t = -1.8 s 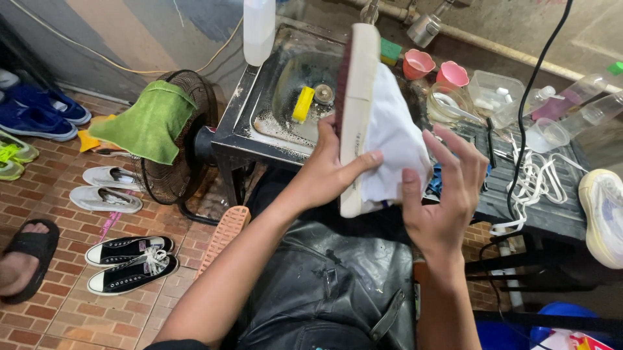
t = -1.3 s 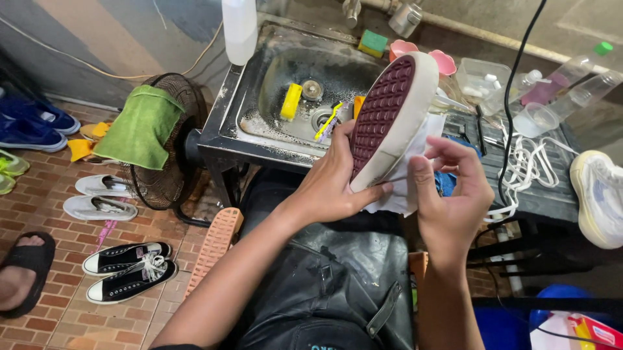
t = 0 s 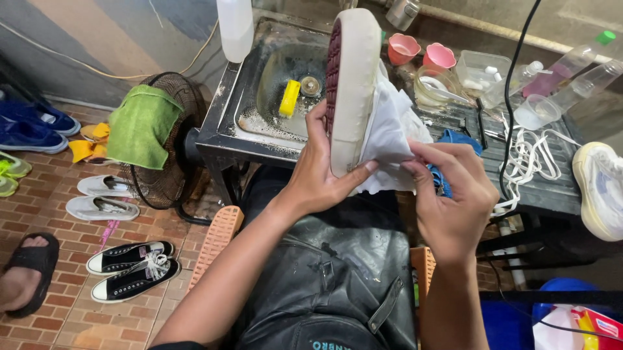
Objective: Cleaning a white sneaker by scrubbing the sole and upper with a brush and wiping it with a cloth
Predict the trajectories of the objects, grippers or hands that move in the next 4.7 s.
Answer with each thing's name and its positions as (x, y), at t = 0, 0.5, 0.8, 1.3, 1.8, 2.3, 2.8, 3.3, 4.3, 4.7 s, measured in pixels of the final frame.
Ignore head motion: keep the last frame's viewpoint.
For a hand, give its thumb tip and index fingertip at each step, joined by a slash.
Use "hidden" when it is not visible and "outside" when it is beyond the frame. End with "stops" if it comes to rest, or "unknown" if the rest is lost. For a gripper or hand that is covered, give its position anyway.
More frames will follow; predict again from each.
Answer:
white high-top sneaker covered with white tissue: (368, 109) (387, 119) (390, 122) (400, 130) (389, 162) (379, 182) (376, 190) (363, 173) (365, 79) (361, 77)
white toothbrush: (450, 94) (450, 94) (450, 94) (450, 94) (450, 94) (450, 94) (450, 94) (450, 94) (451, 29) (401, 15)
left hand: (374, 166)/(330, 100) (381, 182)/(347, 113) (380, 178)/(346, 112) (378, 194)/(357, 122) (377, 191)/(366, 131) (369, 204)/(377, 145) (364, 192)/(388, 156) (359, 153)/(368, 161) (362, 50)/(370, 81) (361, 47)/(368, 79)
right hand: (408, 154)/(414, 143) (404, 161)/(432, 135) (408, 155)/(420, 155) (430, 153)/(454, 136) (443, 163)/(451, 112) (393, 194)/(386, 143) (416, 192)/(397, 135) (476, 120)/(461, 101) (463, 82)/(460, 74) (421, 82)/(416, 74)

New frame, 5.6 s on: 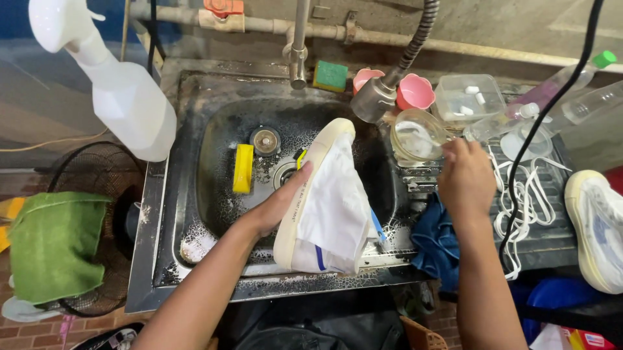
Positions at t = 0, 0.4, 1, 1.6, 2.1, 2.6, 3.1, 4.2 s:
white high-top sneaker covered with white tissue: (326, 202) (327, 201) (323, 197) (320, 185) (318, 182) (316, 182) (319, 187) (319, 210)
white toothbrush: (430, 141) (384, 153) (356, 158) (421, 135) (406, 143) (370, 152) (364, 143) (357, 161)
left hand: (316, 162)/(331, 167) (313, 164)/(315, 166) (306, 156)/(331, 160) (295, 155)/(294, 150) (298, 154)/(305, 156) (290, 154)/(298, 156) (306, 159)/(320, 146) (306, 172)/(328, 167)
right hand: (450, 155)/(447, 151) (412, 175)/(404, 169) (376, 174)/(370, 168) (440, 150)/(436, 146) (428, 163)/(420, 157) (391, 172)/(384, 165) (383, 163)/(377, 155) (379, 145)/(373, 153)

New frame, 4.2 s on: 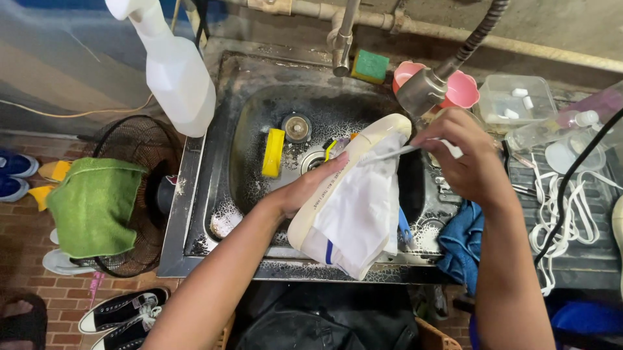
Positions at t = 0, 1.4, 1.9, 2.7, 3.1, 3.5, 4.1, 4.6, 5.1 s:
white high-top sneaker covered with white tissue: (350, 199) (347, 169) (350, 173) (345, 172) (342, 162) (345, 165) (340, 165) (338, 164) (337, 146)
white toothbrush: (397, 153) (474, 144) (377, 167) (401, 168) (466, 146) (411, 153) (360, 196) (369, 200) (460, 153)
left hand: (344, 158)/(363, 157) (336, 140)/(339, 141) (330, 143)/(334, 144) (326, 140)/(331, 145) (322, 132)/(326, 135) (334, 138)/(332, 139) (328, 138)/(325, 139) (318, 129)/(324, 142) (331, 133)/(311, 138)
right hand: (423, 138)/(416, 145) (493, 150)/(488, 150) (406, 154)/(397, 158) (420, 160)/(413, 161) (484, 149)/(480, 150) (434, 155)/(427, 155) (376, 188)/(372, 190) (377, 193)/(373, 194) (475, 159)/(476, 162)

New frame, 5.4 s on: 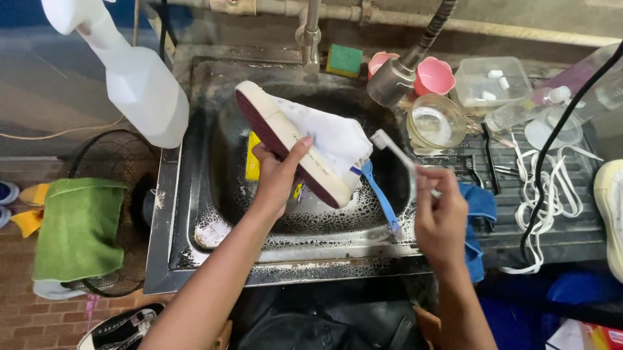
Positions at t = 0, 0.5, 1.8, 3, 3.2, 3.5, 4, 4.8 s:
white toothbrush: (401, 157) (367, 173) (369, 160) (442, 132) (446, 129) (370, 147) (362, 150) (417, 131)
left hand: (313, 136)/(279, 139) (302, 133)/(277, 143) (300, 131)/(278, 148) (308, 140)/(281, 148) (310, 139)/(281, 145) (315, 142)/(285, 147) (317, 143)/(288, 148) (322, 146)/(289, 144)
right hand: (420, 180)/(414, 172) (389, 193)/(380, 185) (388, 172)/(376, 168) (458, 146)/(456, 141) (463, 153)/(454, 138) (382, 160)/(375, 154) (373, 160)/(367, 164) (435, 152)/(432, 147)

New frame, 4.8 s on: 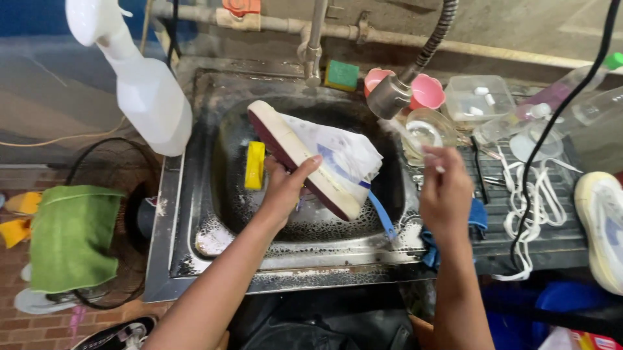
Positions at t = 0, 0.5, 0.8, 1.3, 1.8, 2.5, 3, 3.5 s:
white high-top sneaker covered with white tissue: (317, 157) (315, 158) (314, 155) (317, 149) (319, 151) (325, 154) (332, 160) (330, 160)
white toothbrush: (413, 142) (360, 149) (368, 152) (380, 161) (386, 165) (389, 167) (395, 166) (403, 159)
left hand: (324, 155)/(291, 153) (324, 160)/(288, 154) (326, 167)/(287, 150) (325, 190)/(281, 147) (335, 196)/(302, 147) (341, 197)/(313, 156) (341, 205)/(323, 160) (342, 205)/(324, 163)
right hand: (429, 162)/(427, 157) (378, 168)/(372, 166) (390, 171)/(381, 168) (397, 179)/(392, 174) (400, 178)/(396, 179) (414, 178)/(405, 173) (417, 161)/(411, 162) (408, 155)/(400, 156)

